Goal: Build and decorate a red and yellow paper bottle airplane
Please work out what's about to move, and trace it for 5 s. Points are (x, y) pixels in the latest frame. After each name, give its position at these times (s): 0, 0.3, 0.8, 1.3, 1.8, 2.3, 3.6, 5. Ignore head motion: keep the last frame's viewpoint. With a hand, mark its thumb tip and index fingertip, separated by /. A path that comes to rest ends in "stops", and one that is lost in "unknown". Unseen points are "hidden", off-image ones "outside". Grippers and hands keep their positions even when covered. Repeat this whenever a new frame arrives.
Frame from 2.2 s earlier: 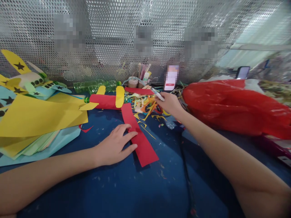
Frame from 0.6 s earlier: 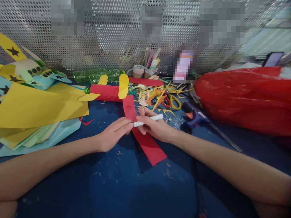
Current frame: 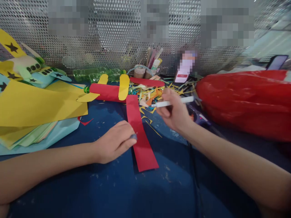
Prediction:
white marker with grey-blue trim: (172, 102) (160, 109) (154, 116) (153, 117) (152, 120) (154, 121) (158, 106) (138, 122)
grey-blue marker cap: (134, 137) (135, 134) hidden hidden hidden hidden (126, 120) (124, 125)
left hand: (135, 138)/(131, 144) (135, 136)/(135, 137) (137, 143)/(142, 138) (137, 144)/(142, 138) (137, 144)/(142, 138) (137, 144)/(141, 138) (129, 122)/(129, 116) (123, 118)/(127, 120)
right hand: (161, 92)/(171, 100) (152, 100)/(154, 109) (142, 111)/(153, 115) (143, 113)/(153, 117) (140, 117)/(149, 121) (143, 116)/(154, 120) (158, 96)/(162, 102) (141, 114)/(140, 121)

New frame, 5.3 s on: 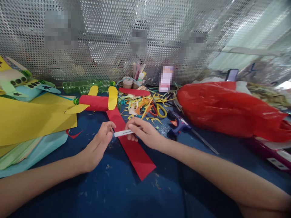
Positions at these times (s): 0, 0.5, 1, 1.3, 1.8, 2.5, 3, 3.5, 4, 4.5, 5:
white marker with grey-blue trim: (126, 132) (147, 103) hidden hidden hidden hidden hidden hidden hidden hidden hidden
white marker with black end: hidden hidden hidden hidden (146, 92) (132, 123) (138, 136) (140, 136) (147, 134) (147, 122) (142, 127)
black marker cap: hidden hidden hidden hidden hidden (115, 134) (118, 144) hidden hidden hidden hidden
left hand: (110, 128)/(115, 128) (113, 128)/(116, 124) (117, 131)/(121, 131) (117, 131)/(121, 132) (117, 131)/(121, 132) (122, 134)/(120, 139) (127, 144)/(124, 148) (126, 142)/(134, 149) (120, 137)/(118, 152) (128, 158)/(128, 154) (126, 157)/(131, 148)
right hand: (128, 125)/(127, 130) (146, 103)/(144, 100) (142, 106)/(140, 108) (142, 107)/(138, 107) (150, 86)/(148, 84) (137, 113)/(141, 115) (123, 136)/(129, 137) (125, 135)/(134, 135) (133, 127)/(143, 130) (138, 116)/(141, 123) (129, 126)/(138, 127)

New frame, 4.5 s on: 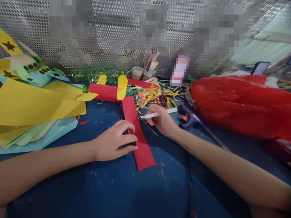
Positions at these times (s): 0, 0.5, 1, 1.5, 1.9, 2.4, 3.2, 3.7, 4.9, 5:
red paper strip: (138, 133) (137, 135) (137, 135) (138, 134) (138, 134) (138, 134) (138, 134) (140, 141) stops
white marker with black end: (158, 113) (152, 118) (152, 119) (149, 122) (149, 123) (153, 120) (155, 114) (157, 114) (149, 121) (148, 120)
right hand: (149, 106)/(151, 114) (139, 116)/(147, 118) (138, 117)/(146, 119) (135, 120)/(143, 120) (135, 122)/(144, 123) (140, 119)/(150, 120) (142, 108)/(148, 114) (149, 106)/(151, 114) (137, 117)/(146, 121) (137, 116)/(146, 119)

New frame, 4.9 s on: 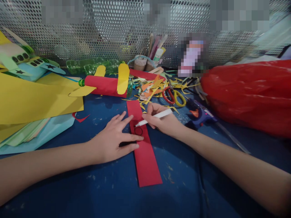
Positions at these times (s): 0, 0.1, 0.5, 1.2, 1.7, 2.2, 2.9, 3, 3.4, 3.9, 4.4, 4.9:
white marker with black end: (154, 118) (154, 117) (154, 116) (154, 113) (154, 112) (154, 110) (153, 110) (154, 110) (154, 109) (157, 110) (158, 112) (158, 114)
right hand: (140, 115)/(150, 118) (140, 113)/(151, 116) (140, 111)/(150, 114) (141, 109)/(148, 112) (143, 106)/(152, 111) (144, 104)/(151, 108) (143, 105)/(151, 109) (143, 104)/(151, 108) (144, 104)/(152, 107) (149, 105)/(156, 109) (150, 109)/(159, 112) (149, 111)/(159, 114)

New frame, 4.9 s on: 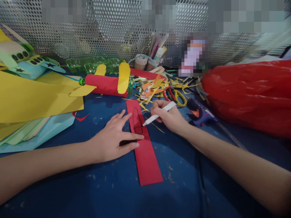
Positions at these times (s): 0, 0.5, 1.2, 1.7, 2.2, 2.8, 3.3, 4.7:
red paper strip: (143, 140) (143, 140) (146, 140) (146, 140) (144, 140) (143, 139) (141, 137) (136, 137)
white marker with black end: (159, 114) (162, 108) (165, 105) (166, 104) (162, 102) (159, 110) (159, 111) (157, 110)
black marker cap: (126, 143) (126, 143) (126, 143) (125, 144) (130, 143) (132, 144) (131, 141) hidden
left hand: (138, 144)/(142, 138) (137, 144)/(142, 137) (138, 143)/(144, 135) (130, 139)/(139, 137) (139, 172)/(133, 161) (140, 163)/(148, 158) (141, 171)/(140, 154) (119, 113)/(130, 106)
right hand: (150, 111)/(160, 114) (153, 103)/(164, 108) (159, 94)/(161, 103) (161, 91)/(160, 103) (156, 95)/(153, 98) (149, 113)/(144, 106) (147, 113)/(142, 108) (146, 112)/(144, 107)

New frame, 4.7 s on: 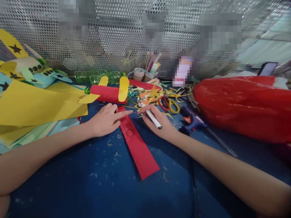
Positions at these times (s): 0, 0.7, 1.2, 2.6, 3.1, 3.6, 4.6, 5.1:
red paper strip: (134, 140) (150, 153) (148, 151) (140, 137) (142, 141) stops
white marker with black end: (152, 116) (158, 110) (158, 111) (158, 111) (152, 119) (150, 121) (150, 118) (151, 113)
left hand: (119, 118)/(129, 112) (126, 127)/(120, 124) (129, 152)/(133, 136) (131, 132)/(138, 126) (136, 151)/(142, 136) stops
right hand: (143, 118)/(141, 113) (149, 109)/(151, 106) (148, 110)/(150, 107) (152, 104)/(148, 108) (143, 113)/(151, 118) (140, 116)/(149, 120) (141, 113)/(149, 117) (145, 107)/(149, 113)

